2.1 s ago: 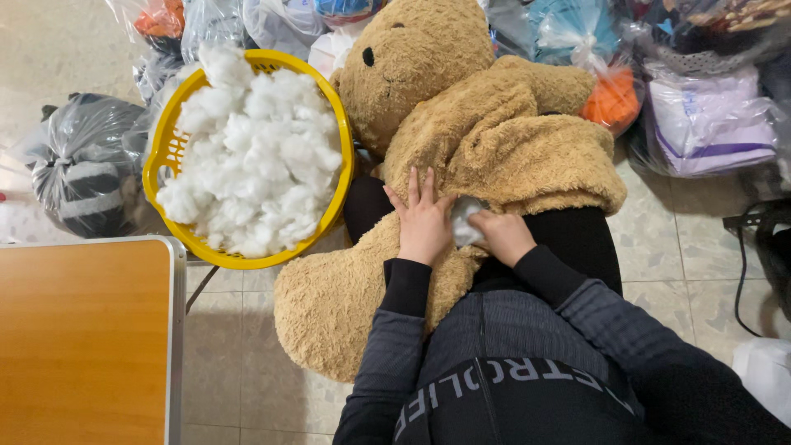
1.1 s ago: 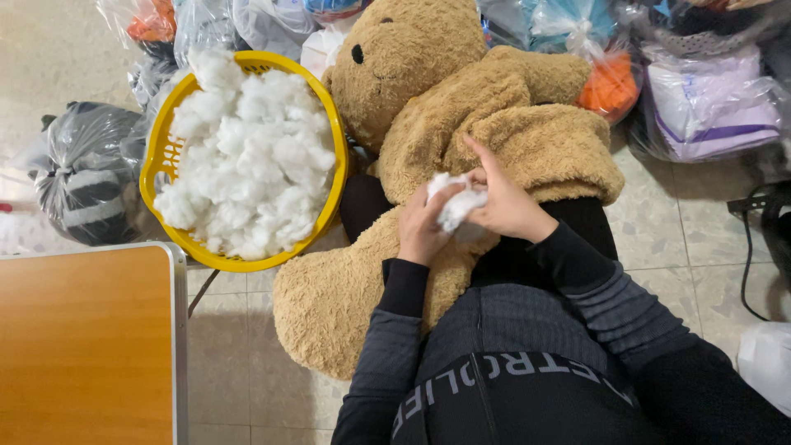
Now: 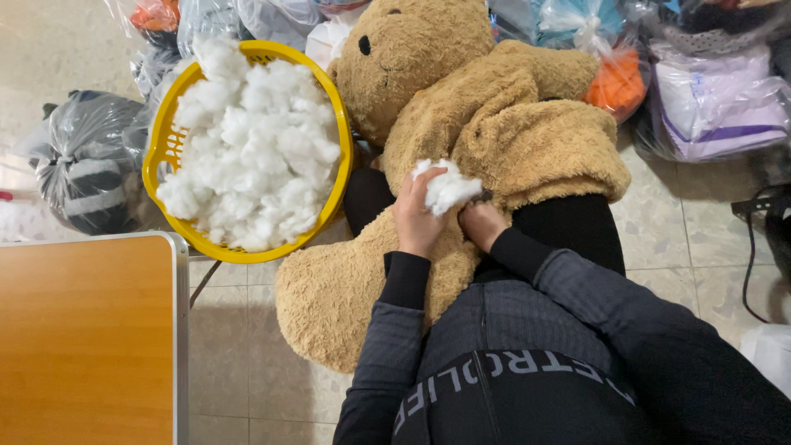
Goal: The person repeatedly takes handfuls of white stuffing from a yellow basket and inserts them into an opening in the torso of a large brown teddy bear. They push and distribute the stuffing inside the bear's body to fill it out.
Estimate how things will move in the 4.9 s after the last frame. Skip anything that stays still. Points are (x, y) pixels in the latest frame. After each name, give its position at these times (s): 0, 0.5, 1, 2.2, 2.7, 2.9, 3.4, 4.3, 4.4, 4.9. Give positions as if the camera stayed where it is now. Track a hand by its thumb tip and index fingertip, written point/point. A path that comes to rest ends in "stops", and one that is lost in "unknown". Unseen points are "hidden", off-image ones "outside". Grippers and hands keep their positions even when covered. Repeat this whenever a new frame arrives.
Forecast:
clump of white stuffing: (446, 187) (436, 186) (415, 181) (434, 159) (460, 160) (431, 155) (372, 156) (203, 231) (215, 232) (227, 232)
clump of white stuffing: hidden (475, 211) (479, 184) (483, 140) (486, 164) (470, 167) (466, 193) (435, 202) (435, 202) (437, 194)
left hand: (452, 193)/(441, 169) (448, 190)/(435, 167) (427, 190)/(407, 164) (433, 166)/(431, 138) (462, 173)/(451, 150) (429, 166)/(416, 150) (368, 156)/(355, 146) (228, 228)/(197, 246) (237, 218)/(192, 247) (261, 220)/(232, 237)
right hand: (465, 232)/(471, 222) (478, 219)/(479, 202) (505, 199)/(495, 173) (502, 170)/(479, 144) (482, 177)/(485, 140) (472, 180)/(473, 143) (480, 209)/(468, 183) (457, 228)/(452, 167) (456, 230)/(449, 172) (462, 222)/(454, 175)

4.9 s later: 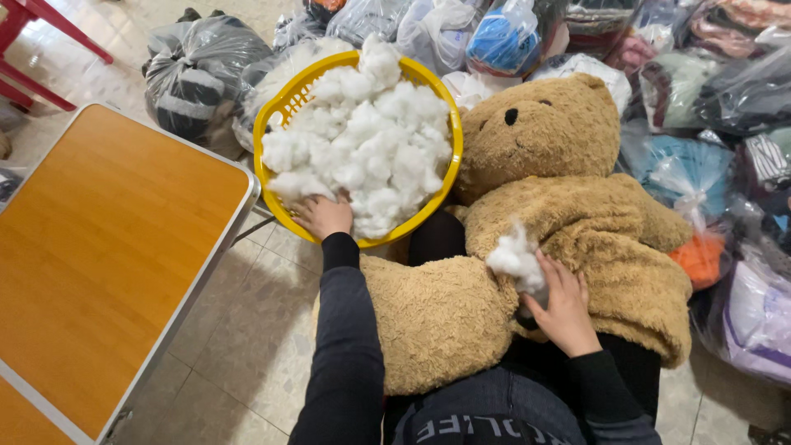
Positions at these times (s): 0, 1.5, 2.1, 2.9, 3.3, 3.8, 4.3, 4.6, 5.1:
large brown teddy bear: (544, 245) (544, 245) (544, 245) (544, 245) (544, 245) (544, 245) (531, 223) stops
clump of white stuffing: (518, 261) (428, 197) (333, 176) (351, 184) (364, 180) hidden hidden hidden hidden
left hand: (341, 192)/(306, 192) (419, 202)/(396, 176) (336, 190)/(313, 171) (350, 189)/(334, 177) (357, 187)/(326, 170) (493, 221)/(491, 186) (504, 253)/(539, 217) (512, 250)/(533, 217) (516, 256)/(534, 226)
right hand: (524, 297)/(541, 253) (451, 220)/(450, 176) (348, 203)/(331, 174) (369, 212)/(362, 185) (389, 230)/(374, 189) (533, 227)/(535, 208) (534, 289)/(531, 282) (536, 307)/(536, 311) (522, 287)/(522, 280)

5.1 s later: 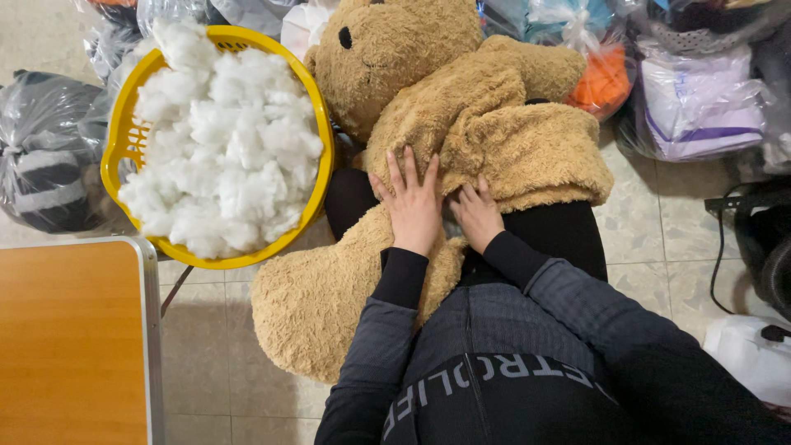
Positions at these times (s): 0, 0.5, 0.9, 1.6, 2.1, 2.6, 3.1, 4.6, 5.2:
clump of white stuffing: hidden hidden hidden (459, 215) (475, 205) (436, 184) (437, 185) (455, 192) (456, 186)
left hand: (435, 193)/(434, 156) (442, 198)/(436, 162) (434, 193)/(433, 163) (435, 193)/(435, 165) (481, 223)/(472, 171) (438, 190)/(436, 160) (434, 196)/(440, 163) (456, 206)/(455, 181) (448, 199)/(437, 179)
right hand: (463, 212)/(460, 205) (468, 204)/(467, 205) (457, 208)/(455, 200) (477, 207)/(465, 206) (486, 205)/(478, 188) (464, 212)/(467, 207) (456, 207)/(466, 208) (468, 197)/(468, 183) (490, 191)/(484, 169)

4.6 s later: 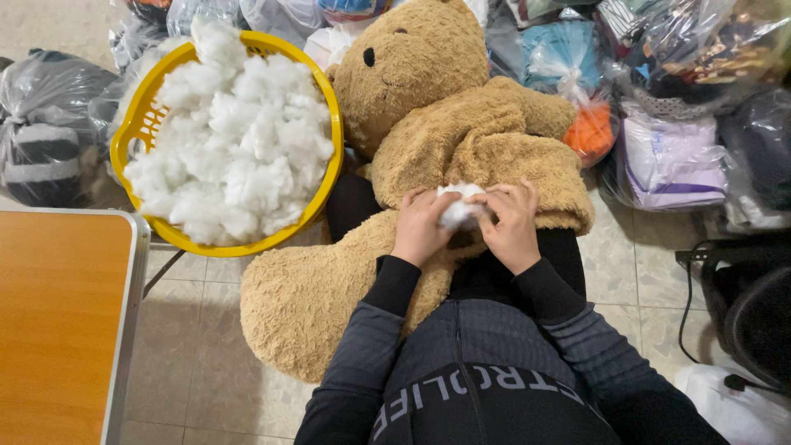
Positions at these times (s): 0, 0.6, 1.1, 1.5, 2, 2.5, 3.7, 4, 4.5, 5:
clump of white stuffing: (460, 205) (462, 199) (401, 176) (279, 184) (277, 190) (291, 189) hidden hidden hidden hidden
left hand: (459, 219)/(461, 195) (453, 211)/(446, 190) (388, 190)/(376, 173) (287, 212)/(270, 191) (289, 203)/(278, 186) (303, 206)/(299, 200) (248, 176)/(206, 171) (268, 180)/(236, 183) (270, 181)/(244, 184) (252, 177)/(229, 172)
right hand: (472, 211)/(474, 198) (491, 208)/(489, 187) (440, 186)/(439, 175) (317, 193)/(288, 164) (321, 201)/(288, 182) (305, 207)/(305, 188) (283, 201)/(262, 157) (294, 201)/(284, 161) (294, 199)/(288, 164) (305, 166)/(298, 133)

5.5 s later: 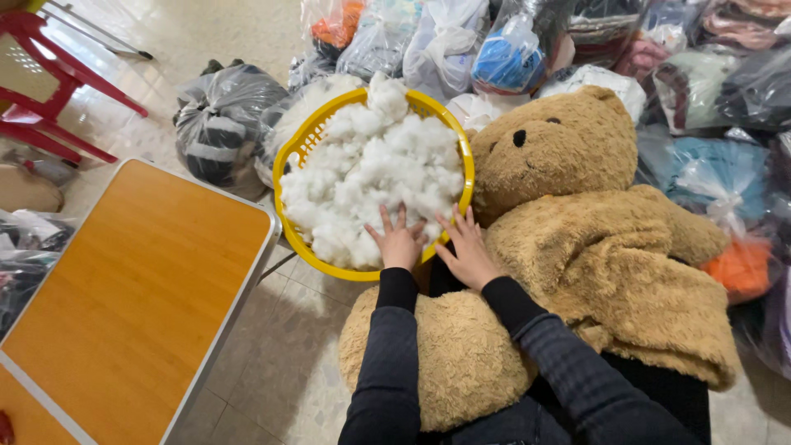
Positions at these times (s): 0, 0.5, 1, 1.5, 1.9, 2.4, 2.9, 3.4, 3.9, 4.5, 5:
large brown teddy bear: (562, 260) (562, 260) (562, 260) (562, 260) (565, 249) (563, 249) (557, 249) (567, 252) (577, 252) (572, 251) (552, 245)
clump of white stuffing: hidden hidden hidden hidden hidden hidden hidden (543, 330) (584, 325) (557, 278) (564, 281)
left hand: (424, 237)/(424, 223) (421, 239)/(417, 229) (465, 241)/(461, 219) (572, 306)/(571, 291) (533, 287)/(544, 276) (537, 291)/(549, 282) (540, 292)/(550, 285) (539, 295)/(552, 285) (569, 322)/(592, 298) (550, 277)/(557, 266) (553, 286)/(561, 270)
right hand: (436, 247)/(438, 214) (442, 261)/(442, 229) (496, 270)/(497, 239) (601, 293)/(597, 284) (567, 329)/(571, 328) (537, 354)/(533, 331) (527, 354)/(529, 340) (555, 345)/(550, 337) (606, 336)/(596, 328) (572, 324)/(571, 322) (534, 313)/(537, 312)

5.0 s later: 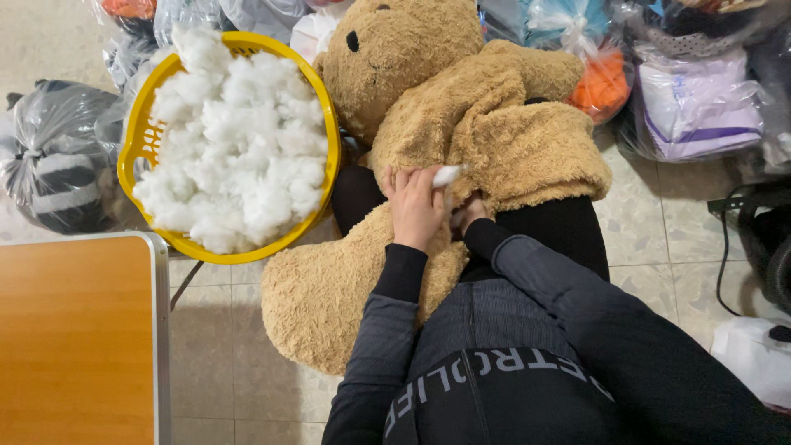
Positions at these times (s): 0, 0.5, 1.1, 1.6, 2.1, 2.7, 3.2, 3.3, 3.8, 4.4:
clump of white stuffing: (446, 177) (442, 176) (457, 187) (458, 181) (413, 169) (358, 158) (379, 159) (396, 161) (338, 158) (202, 214)
left hand: (439, 187)/(439, 168) (433, 187)/(435, 168) (434, 187)/(434, 166) (475, 218)/(461, 154) (410, 174)/(408, 147) (352, 147)/(324, 133) (384, 152)/(358, 135) (400, 155)/(375, 136) (357, 162)/(324, 146) (216, 204)/(181, 208)
right hand: (454, 215)/(456, 213) (470, 221)/(470, 221) (484, 202)/(479, 180) (469, 184)/(467, 148) (472, 181)/(475, 160) (469, 219)/(471, 207) (469, 191)/(469, 187) (461, 182)/(457, 175) (367, 189)/(358, 132) (265, 215)/(251, 184)

